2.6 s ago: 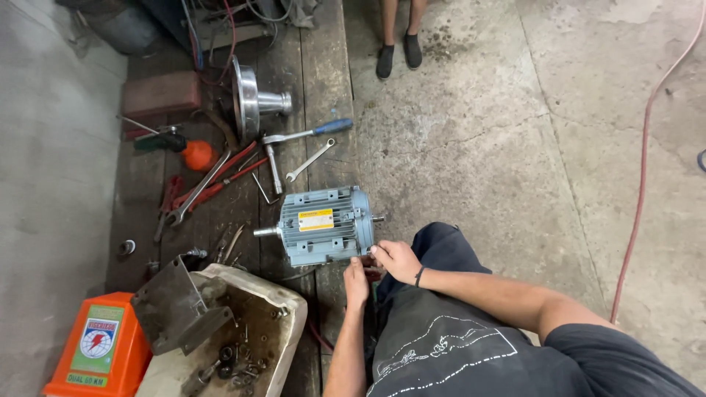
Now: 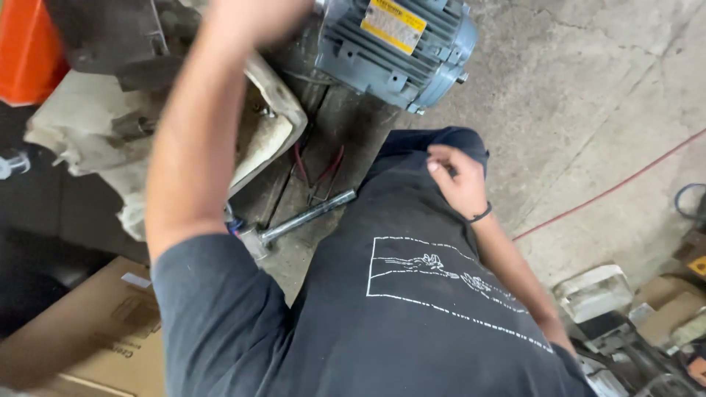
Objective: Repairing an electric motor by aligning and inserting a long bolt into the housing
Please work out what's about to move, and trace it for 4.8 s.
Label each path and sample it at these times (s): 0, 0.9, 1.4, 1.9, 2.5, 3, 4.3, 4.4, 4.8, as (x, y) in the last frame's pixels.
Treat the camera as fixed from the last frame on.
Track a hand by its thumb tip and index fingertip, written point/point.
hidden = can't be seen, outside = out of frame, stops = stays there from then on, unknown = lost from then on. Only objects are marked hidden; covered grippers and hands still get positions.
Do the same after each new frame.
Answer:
left hand: (348, 22)/(342, 25) (430, 120)/(444, 120) (427, 123)/(438, 118) (427, 122)/(438, 116) (422, 123)/(430, 119) (442, 125)/(452, 124) (441, 124)/(453, 125) (444, 126)/(456, 118) (442, 124)/(453, 115)
right hand: (432, 164)/(432, 148) (461, 144)/(459, 145) (467, 139)/(467, 137) (467, 138)/(464, 137) (461, 143)/(457, 141) (478, 133)/(467, 136) (483, 134)/(468, 142) (476, 124)/(465, 143) (471, 138)/(462, 154)

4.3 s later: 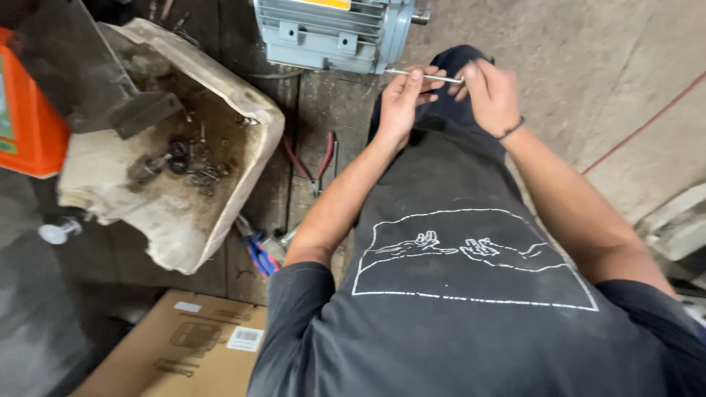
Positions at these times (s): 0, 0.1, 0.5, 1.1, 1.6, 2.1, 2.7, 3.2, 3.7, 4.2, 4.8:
right hand: (467, 64)/(457, 80) (461, 58)/(456, 83) (459, 74)/(455, 96) (463, 51)/(452, 86) (467, 82)/(460, 83) (463, 81)/(455, 83) (459, 96)/(450, 79) (453, 80)/(441, 93) (453, 97)/(469, 75) (459, 69)/(448, 101) (458, 79)/(455, 87)

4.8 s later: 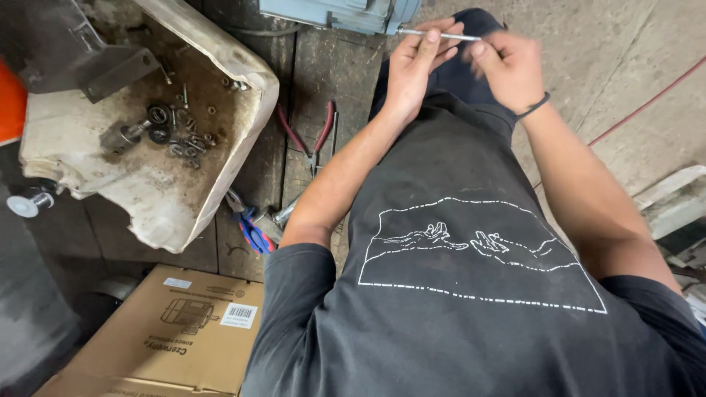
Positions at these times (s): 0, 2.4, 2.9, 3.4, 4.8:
large silver L-shaped hex key: (446, 35) (370, 102) (359, 60) (344, 83) (344, 83)
steel socket-head bolt: hidden hidden hidden (154, 139) (410, 129)
right hand: (477, 46)/(471, 56) (400, 75)/(416, 83) (394, 61)/(392, 71) (394, 100)/(395, 105) (412, 132)/(409, 120)

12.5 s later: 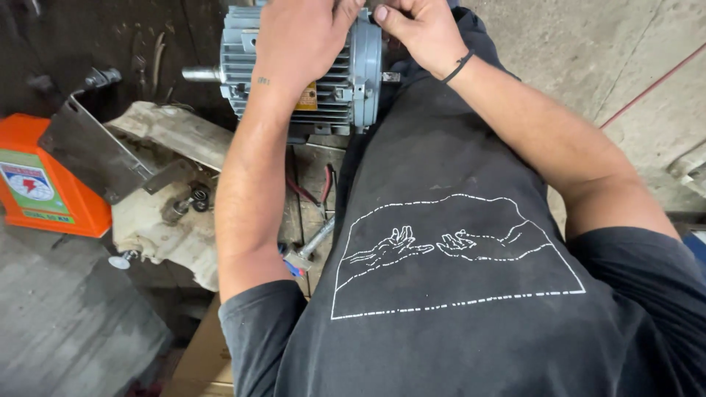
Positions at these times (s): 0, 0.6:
left hand: outside (372, 2)/(332, 35)
right hand: (378, 12)/(377, 18) outside/(393, 10)

